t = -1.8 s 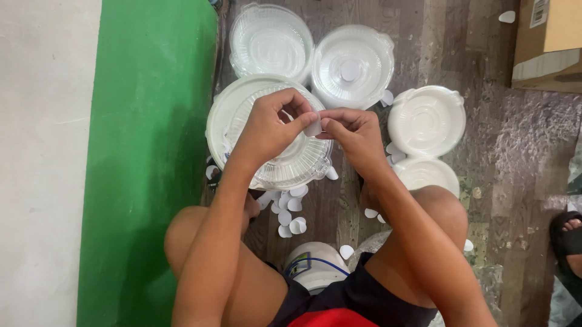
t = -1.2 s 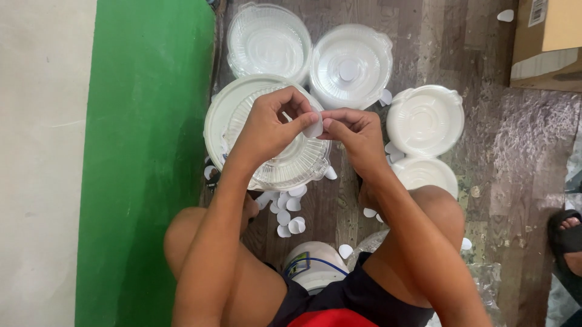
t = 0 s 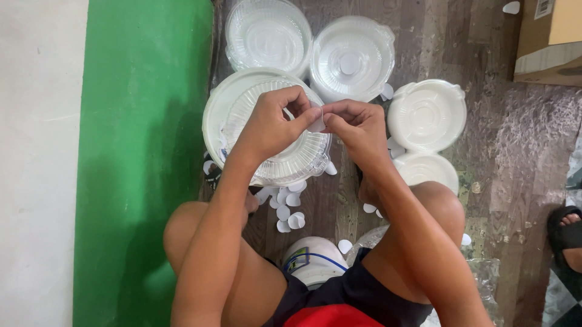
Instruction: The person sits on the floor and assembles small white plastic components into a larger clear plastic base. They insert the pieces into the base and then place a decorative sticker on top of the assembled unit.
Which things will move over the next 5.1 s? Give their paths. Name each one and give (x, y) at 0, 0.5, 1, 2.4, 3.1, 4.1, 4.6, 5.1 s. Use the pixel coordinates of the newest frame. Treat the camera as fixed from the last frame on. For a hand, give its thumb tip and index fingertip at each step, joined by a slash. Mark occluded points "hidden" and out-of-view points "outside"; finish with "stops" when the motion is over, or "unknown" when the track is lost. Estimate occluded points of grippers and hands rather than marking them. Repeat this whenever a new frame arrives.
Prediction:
round Happy New Year sticker: (316, 120) (317, 117) (316, 115) (311, 114) (309, 118) (304, 126) (298, 130) (290, 124)
white sticker backing paper: (316, 121) hidden hidden (310, 114) (308, 118) (303, 126) (298, 130) (290, 124)
left hand: (320, 112)/(310, 119) (322, 118)/(318, 115) (321, 115)/(317, 116) (313, 118)/(304, 119) (309, 123)/(299, 123) (307, 130)/(293, 128) (302, 132)/(294, 127) (303, 125)/(306, 114)
right hand: (325, 118)/(317, 109) (320, 115)/(315, 104) (317, 112)/(313, 101) (319, 120)/(312, 100) (314, 123)/(311, 95) (318, 125)/(310, 100) (314, 130)/(311, 103) (310, 126)/(312, 105)

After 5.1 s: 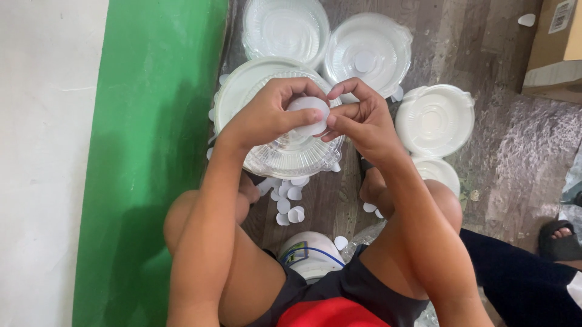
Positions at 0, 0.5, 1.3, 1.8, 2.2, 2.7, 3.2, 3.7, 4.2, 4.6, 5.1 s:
round Happy New Year sticker: (308, 116) (308, 114) (315, 114) (324, 102) (330, 108) (329, 108) (327, 113) (327, 114) (330, 111) (342, 117) (340, 120)
white sticker backing paper: (308, 116) (308, 114) (315, 114) (324, 102) hidden hidden hidden hidden hidden hidden hidden
left hand: (323, 117)/(327, 107) (321, 107)/(318, 112) (334, 109)/(328, 117) (327, 106)/(323, 96) (332, 119)/(333, 108) (334, 115)/(336, 104) (330, 113)/(337, 103) (328, 115)/(331, 109) (331, 114)/(333, 99) (341, 122)/(344, 108) (342, 123)/(345, 110)
right hand: (328, 120)/(330, 98) (331, 119)/(337, 99) (333, 120)/(349, 90) (339, 114)/(359, 84) (333, 116)/(353, 86) (332, 113)/(349, 85) (333, 117)/(349, 87) (333, 117)/(346, 87) (337, 112)/(350, 88) (348, 115)/(355, 85) (348, 118)/(354, 86)

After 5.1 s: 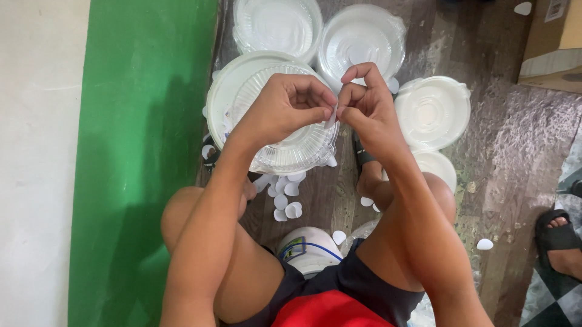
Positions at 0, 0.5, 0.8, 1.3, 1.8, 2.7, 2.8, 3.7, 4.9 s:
round Happy New Year sticker: (333, 114) (333, 114) (330, 113) (329, 115) (329, 103) (340, 101) (340, 105) (336, 104) (330, 103)
left hand: (334, 117)/(337, 104) (335, 114)/(336, 104) (330, 114)/(333, 107) (330, 115)/(333, 106) (334, 105)/(334, 88) (341, 109)/(345, 93) (344, 107)/(347, 98) (340, 104)/(337, 100) (330, 114)/(329, 109)
right hand: (341, 112)/(346, 80) (339, 113)/(346, 80) (337, 114)/(344, 81) (336, 117)/(341, 84) (331, 111)/(335, 80) (343, 104)/(341, 99) (341, 105)/(340, 98) (328, 116)/(335, 91) (338, 105)/(344, 91)

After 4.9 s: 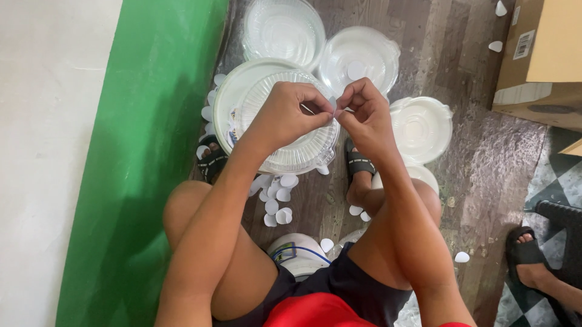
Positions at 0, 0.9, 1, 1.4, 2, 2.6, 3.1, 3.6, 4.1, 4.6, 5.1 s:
round Happy New Year sticker: (334, 109) (334, 109) (334, 108) (336, 112) (339, 118) (339, 117) (338, 115) (347, 115) (350, 108) (349, 102) (345, 100)
left hand: (334, 118)/(333, 113) (337, 117)/(331, 116) (336, 116)/(332, 116) (340, 119)/(334, 117) (337, 123)/(338, 118) (336, 122)/(337, 118) (334, 119)/(335, 115) (344, 120)/(342, 115) (349, 116)/(344, 113) (345, 110)/(342, 109) (344, 103)/(340, 108)
right hand: (339, 112)/(346, 100) (340, 112)/(347, 100) (341, 112)/(347, 100) (339, 117)/(345, 102) (340, 122)/(343, 105) (340, 122)/(344, 106) (339, 119)/(343, 104) (349, 120)/(353, 102) (355, 116)/(356, 100) (353, 111)/(355, 95) (346, 104)/(345, 86)

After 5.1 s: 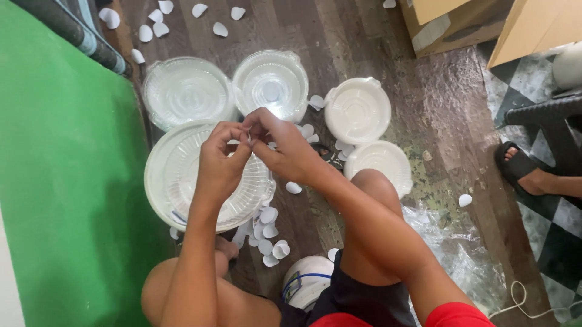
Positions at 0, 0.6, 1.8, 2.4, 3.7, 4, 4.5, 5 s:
round Happy New Year sticker: (248, 138) (239, 131) (240, 133) (216, 144) (233, 132) (219, 128) (215, 146) (228, 175)
left hand: (249, 141)/(249, 146) (161, 145)/(160, 146) (208, 136)/(205, 141) (199, 143)/(196, 144) (232, 146)/(228, 138) (207, 137)/(195, 128) (207, 155)/(209, 156) (212, 180)/(212, 189)
right hand: (251, 141)/(241, 127) (264, 130)/(258, 112) (256, 128)/(251, 126) (245, 147)/(239, 147) (250, 119)/(251, 121) (239, 120)/(241, 118) (229, 134)/(233, 134) (247, 166)/(251, 169)

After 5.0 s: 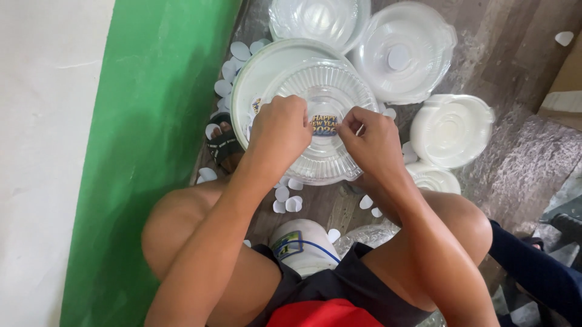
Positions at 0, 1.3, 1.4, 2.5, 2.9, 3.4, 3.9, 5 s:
round Happy New Year sticker: (324, 126) (321, 122) (321, 120) (325, 111) (331, 117) (336, 115) (337, 121) (331, 116)
left hand: (303, 120)/(298, 130) (311, 110)/(288, 111) (304, 107)/(286, 109) (288, 102)/(261, 108) (295, 104)/(264, 111) (302, 95)/(274, 112) (302, 94)/(273, 112) (287, 84)/(265, 108)
right hand: (343, 127)/(345, 133) (342, 117)/(356, 127) (347, 115)/(357, 124) (368, 119)/(381, 121) (369, 123)/(385, 122) (371, 126)/(387, 125) (371, 136)/(385, 131) (364, 124)/(374, 127)

